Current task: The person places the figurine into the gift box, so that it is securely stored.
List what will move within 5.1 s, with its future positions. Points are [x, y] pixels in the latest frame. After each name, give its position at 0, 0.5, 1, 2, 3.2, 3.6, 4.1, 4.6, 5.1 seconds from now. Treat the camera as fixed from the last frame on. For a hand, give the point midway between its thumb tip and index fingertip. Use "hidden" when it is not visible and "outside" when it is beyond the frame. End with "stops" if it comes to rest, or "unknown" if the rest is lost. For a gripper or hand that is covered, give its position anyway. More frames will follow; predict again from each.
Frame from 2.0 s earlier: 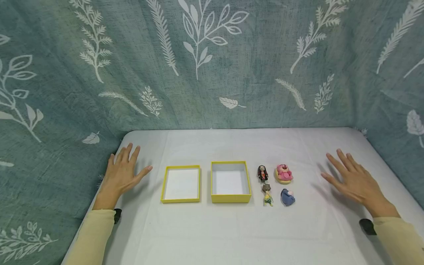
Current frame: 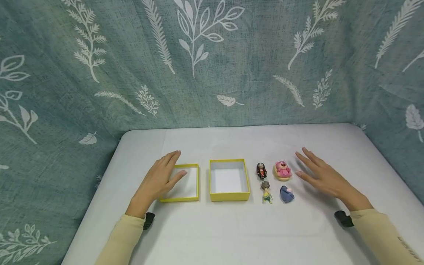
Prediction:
left hand: [189, 161] [205, 161] [220, 162] [223, 174] stops
right hand: [298, 162] [284, 168] [282, 168] [283, 167] [283, 170] [284, 170] [285, 168] stops

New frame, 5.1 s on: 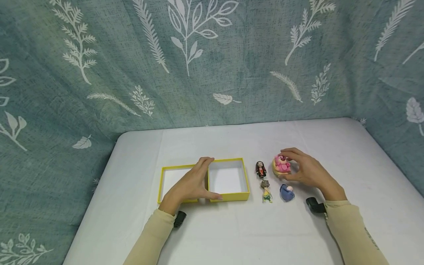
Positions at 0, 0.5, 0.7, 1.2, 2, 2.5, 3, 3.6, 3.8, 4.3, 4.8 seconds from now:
pink bear figurine: [282, 165] [280, 164] [279, 165] [274, 165] [243, 170] [237, 173] stops
right hand: [283, 164] [281, 164] [280, 164] [275, 164] [245, 170] [238, 173] stops

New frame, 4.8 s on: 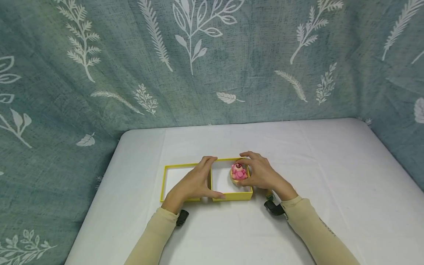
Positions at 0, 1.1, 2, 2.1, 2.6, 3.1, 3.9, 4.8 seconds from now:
right hand: [239, 172] [238, 175] [239, 173] [239, 173] [239, 172] [239, 172] [255, 168] [276, 186]

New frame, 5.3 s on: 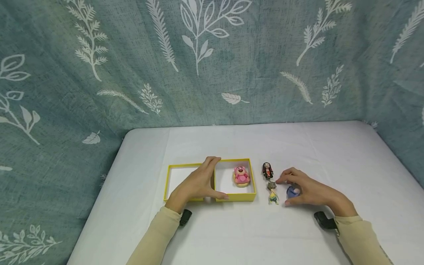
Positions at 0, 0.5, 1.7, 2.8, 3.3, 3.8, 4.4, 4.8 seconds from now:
blue figurine: [293, 193] [293, 193] [293, 195] [293, 191] [293, 191] [292, 192] [291, 190] [286, 186]
right hand: [281, 192] [288, 194] [292, 195] [292, 192] [292, 192] [291, 192] [290, 189] [285, 186]

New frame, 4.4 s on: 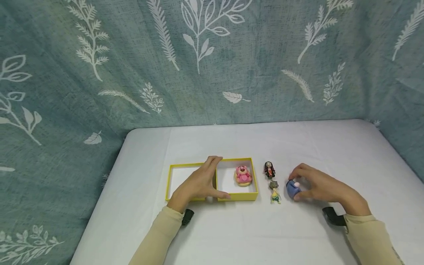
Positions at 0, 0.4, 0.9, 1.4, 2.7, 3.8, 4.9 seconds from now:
blue figurine: [293, 188] [288, 185] [275, 178] [254, 175] [242, 182] [241, 185] [241, 186]
right hand: [292, 188] [287, 184] [275, 178] [256, 175] [246, 183] stops

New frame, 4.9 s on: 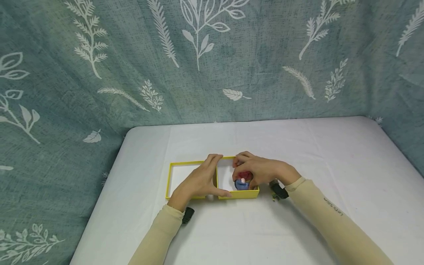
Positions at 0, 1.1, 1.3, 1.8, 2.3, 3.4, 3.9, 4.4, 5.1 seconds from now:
right hand: [245, 184] [247, 184] [247, 185] [248, 186] [248, 187] [246, 185] [248, 178] [263, 176] [274, 163]

